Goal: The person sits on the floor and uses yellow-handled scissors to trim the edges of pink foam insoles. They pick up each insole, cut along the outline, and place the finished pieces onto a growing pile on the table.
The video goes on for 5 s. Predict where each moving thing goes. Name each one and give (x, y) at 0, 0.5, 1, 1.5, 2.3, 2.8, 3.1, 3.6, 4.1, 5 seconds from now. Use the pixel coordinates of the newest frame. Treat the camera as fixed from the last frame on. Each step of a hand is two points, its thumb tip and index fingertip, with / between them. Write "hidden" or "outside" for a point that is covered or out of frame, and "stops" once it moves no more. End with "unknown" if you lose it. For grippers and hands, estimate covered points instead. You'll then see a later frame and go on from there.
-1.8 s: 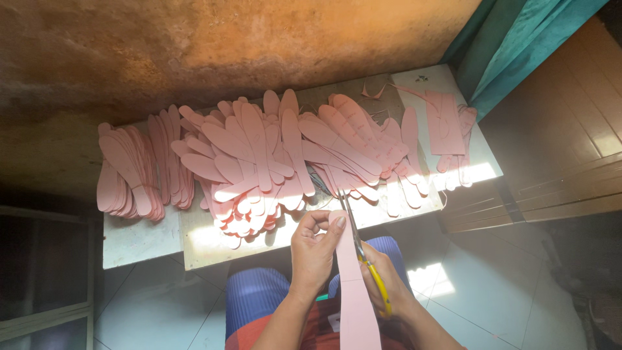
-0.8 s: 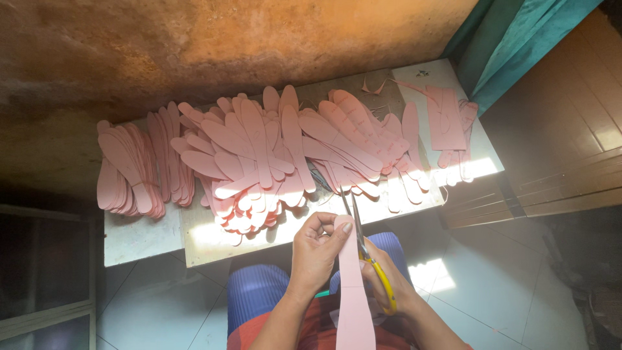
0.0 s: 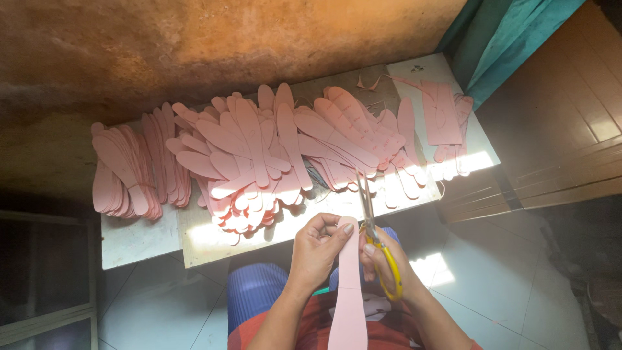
yellow-handled scissors: (372, 233) (413, 219) (356, 259) (350, 268) (355, 263) (356, 269) (355, 271) stops
pink foam insole: (349, 295) (330, 262) (278, 291) (284, 299) (355, 310) (330, 301) (320, 311) (317, 313) (320, 314) (311, 315)
left hand: (347, 228)/(347, 222) (372, 276)/(369, 229) (318, 243)/(341, 230) (321, 250)/(326, 231) (335, 267)/(344, 237) (323, 241)/(323, 234) (327, 246)/(327, 237) (325, 250)/(325, 239) (329, 251)/(328, 240) (327, 253)/(330, 242)
right hand: (364, 244)/(356, 244) (378, 227)/(381, 231) (354, 266)/(339, 266) (348, 275)/(333, 275) (349, 274)/(344, 269) (348, 282)/(344, 274) (354, 282)/(339, 278) (349, 284)/(346, 287) (351, 283)/(350, 288) (354, 287)/(357, 291)

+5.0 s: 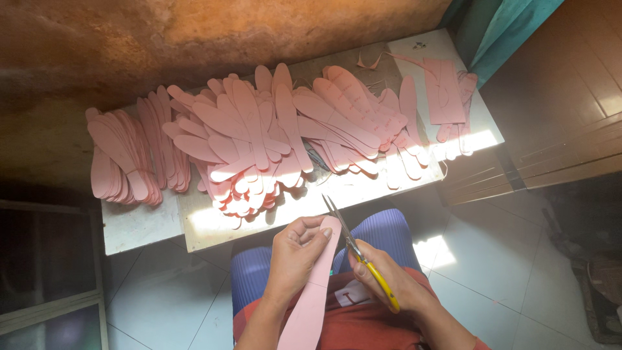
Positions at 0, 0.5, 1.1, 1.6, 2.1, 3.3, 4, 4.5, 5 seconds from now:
pink foam insole: (312, 293) (309, 297) (299, 283) (281, 270) (281, 269) (273, 258) (269, 250) (272, 231) (272, 229)
left hand: (327, 232)/(330, 222) (329, 237)/(333, 230) (319, 231)/(331, 218) (335, 227)/(333, 217) (334, 228)/(335, 216) (335, 228)/(334, 217) (334, 230)/(335, 222) (341, 223)/(343, 222) (344, 224)/(347, 225)
right hand: (355, 264)/(358, 269) (364, 268)/(362, 274) (367, 260)/(356, 267) (356, 256)/(336, 246) (360, 256)/(342, 258) (363, 257)/(345, 254) (361, 259)/(357, 268) (360, 258)/(350, 262) (363, 258)/(352, 263)

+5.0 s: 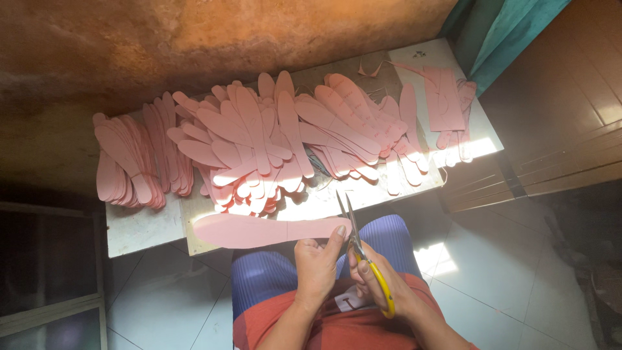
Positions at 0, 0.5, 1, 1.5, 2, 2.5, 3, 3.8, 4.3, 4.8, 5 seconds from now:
yellow-handled scissors: (359, 251) (358, 254) (360, 255) (361, 259) (359, 259) (358, 262) (358, 264) (358, 259) (351, 251) (346, 247) (346, 244)
pink foam insole: (272, 231) (268, 227) (268, 223) (269, 218) (270, 212) (272, 208) (275, 204) (291, 180) (281, 164) (285, 152) (275, 148)
left hand: (342, 228)/(346, 229) (339, 230)/(343, 231) (338, 231)/(341, 228) (337, 235)/(341, 232) (334, 236)/(336, 233) (333, 240)/(337, 235) (333, 243)/(337, 238) (323, 232)/(328, 226) (297, 208)/(316, 204) (286, 197)/(290, 209) (277, 189)/(280, 202)
right hand: (361, 261)/(350, 266) (359, 265)/(351, 268) (358, 265)/(358, 269) (357, 269)/(361, 275) (355, 270)/(360, 273) (352, 272)/(357, 274) (352, 271)/(359, 275) (353, 265)/(354, 272) (354, 255)/(348, 270) (348, 249)/(341, 267) (349, 242)/(341, 264)

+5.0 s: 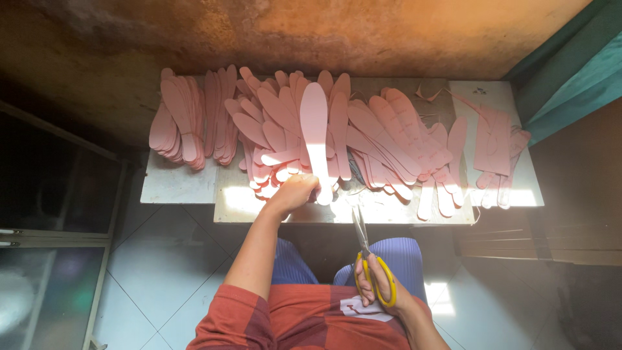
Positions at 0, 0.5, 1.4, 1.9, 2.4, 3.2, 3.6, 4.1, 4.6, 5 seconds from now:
yellow-handled scissors: (366, 253) (367, 250) (386, 237) (385, 236) (366, 254) (360, 274) (366, 275) (369, 274) (370, 275) (372, 279)
pink foam insole: (316, 145) (287, 120) (281, 117) stops
pink foam insole: hidden hidden (392, 136) (456, 131) (316, 274) (313, 296) (313, 299) (316, 299) (320, 300) (310, 299)
left hand: (316, 182)/(314, 196) (293, 148)/(294, 162) (403, 178)/(418, 166) (456, 124)/(459, 105) (329, 230)/(319, 209) (338, 252)/(343, 234) (342, 253)/(348, 236) (346, 253)/(352, 237) stops
right hand: (370, 252)/(356, 271) (371, 247)/(357, 267) (384, 236)/(374, 254) (381, 235)/(372, 253) (368, 257)/(357, 270) (351, 283)/(348, 281) (357, 284)/(355, 283) (361, 284)/(360, 281) (371, 288)/(361, 286) (366, 289)/(369, 293)

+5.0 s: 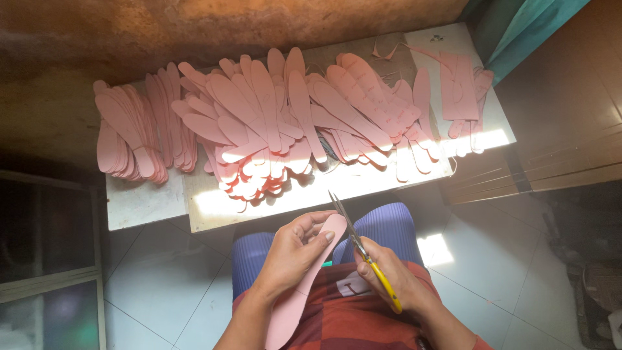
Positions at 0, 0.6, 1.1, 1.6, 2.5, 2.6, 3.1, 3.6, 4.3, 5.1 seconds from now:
yellow-handled scissors: (362, 251) (366, 254) (369, 258) (373, 259) (374, 262) (374, 262) (377, 262) (363, 237) (361, 243) (361, 246)
pink foam insole: (303, 286) (303, 290) (300, 294) (298, 290) (299, 296) (299, 295) (294, 287) (272, 207) (274, 220) (275, 213)
left hand: (330, 235)/(334, 215) (336, 240)/(335, 228) (336, 246)/(336, 233) (337, 248)/(341, 235) (339, 255)/(343, 244) (339, 255)/(344, 244) (324, 255)/(333, 247) (338, 223)/(336, 197) (340, 221)/(335, 210) (338, 221)/(336, 209)
right hand: (356, 263)/(362, 265) (362, 267)/(363, 265) (361, 271)/(366, 263) (364, 275)/(374, 268) (369, 282)/(376, 272) (367, 282)/(377, 272) (370, 281)/(384, 274) (364, 246)/(354, 254) (364, 260)/(343, 243) (362, 260)/(344, 245)

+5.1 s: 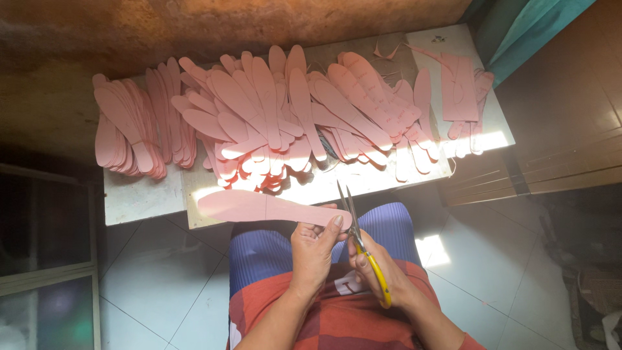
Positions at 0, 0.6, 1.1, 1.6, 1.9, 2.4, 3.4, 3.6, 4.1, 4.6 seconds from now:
yellow-handled scissors: (360, 243) (362, 246) (366, 250) (365, 252) (364, 253) (361, 253) (357, 247) (369, 218) (383, 210) (357, 223)
pink foam insole: (274, 209) (275, 204) (280, 193) (285, 184) (283, 184) (282, 183) (277, 184) (271, 207) (342, 251) (320, 239)
left hand: (338, 218)/(336, 207) (337, 219)/(335, 208) (339, 221)/(338, 209) (336, 223)/(336, 215) (334, 224)/(334, 216) (333, 222)/(332, 217) (327, 222)/(326, 216) (327, 217)/(330, 206) (337, 243)/(324, 218) (306, 205)/(296, 190)
right hand: (361, 257)/(343, 242) (359, 256)/(358, 257) (362, 261)/(361, 259) (358, 263)/(360, 262) (357, 265)/(361, 264) (353, 265)/(361, 263) (353, 253)/(357, 264) (344, 241)/(354, 234) (353, 223)/(368, 211) (351, 234)/(344, 233)

